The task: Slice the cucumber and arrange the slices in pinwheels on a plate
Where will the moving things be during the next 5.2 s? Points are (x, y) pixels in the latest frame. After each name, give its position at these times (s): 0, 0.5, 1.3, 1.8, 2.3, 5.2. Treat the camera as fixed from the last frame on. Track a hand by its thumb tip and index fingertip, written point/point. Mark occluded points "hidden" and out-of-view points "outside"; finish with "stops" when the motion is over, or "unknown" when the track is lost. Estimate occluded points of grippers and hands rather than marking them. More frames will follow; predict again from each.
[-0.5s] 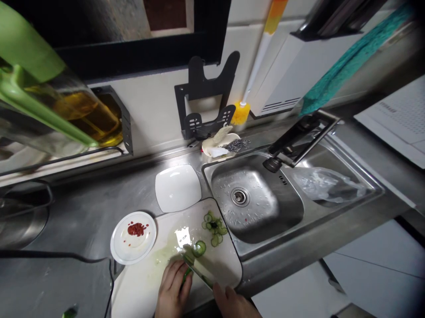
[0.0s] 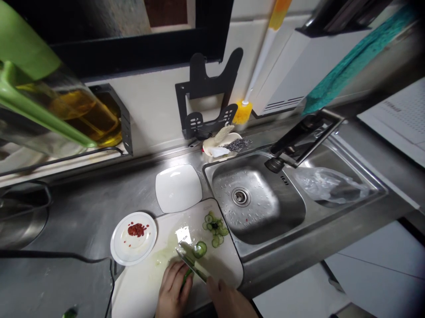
kitchen knife: (195, 267) (189, 259) hidden hidden hidden (193, 266)
right hand: (221, 293)/(209, 288) (212, 281)/(200, 273) unknown

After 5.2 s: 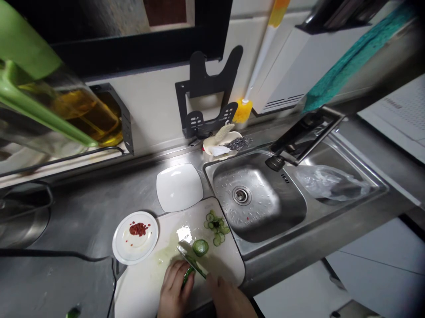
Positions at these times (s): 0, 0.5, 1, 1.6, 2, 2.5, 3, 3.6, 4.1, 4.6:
kitchen knife: (195, 264) (189, 256) (192, 253) (196, 272) (199, 262) (200, 263) (214, 263) (214, 269) (208, 277) (200, 291)
long green cucumber: (187, 275) (187, 276) (149, 291) (119, 292) (116, 293) outside stops
round cucumber slice: hidden (195, 257) (197, 255) (200, 273) (205, 265) (205, 266) (209, 267) (209, 269) (204, 269) (199, 269)
left hand: (189, 273)/(191, 265) (188, 273)/(191, 264) (152, 290)/(146, 274) (126, 284)/(116, 272) (129, 282)/(111, 273) (181, 292)/(182, 273) (214, 268)/(219, 256) (206, 245)/(213, 228) (208, 259)/(205, 254) (199, 275)/(195, 272)
right hand: (221, 291)/(208, 285) (213, 277)/(202, 268) (216, 276)/(201, 259) (226, 283)/(210, 272) (231, 272)/(210, 259) (229, 272)/(209, 260) (232, 276)/(216, 262) (236, 280)/(217, 264) (237, 289)/(215, 274) (228, 298)/(210, 289)

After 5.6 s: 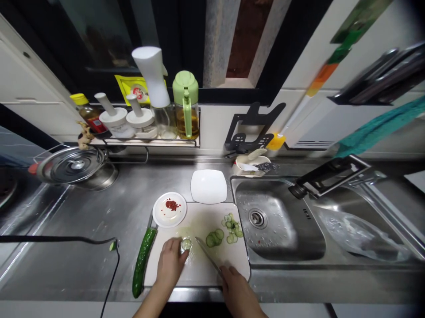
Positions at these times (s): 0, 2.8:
kitchen knife: (211, 258) (210, 269)
round cucumber slice: (186, 245) (170, 238)
left hand: (185, 247)/(185, 239) (201, 240)/(207, 233)
right hand: (229, 279)/(218, 272) (216, 294)/(219, 283)

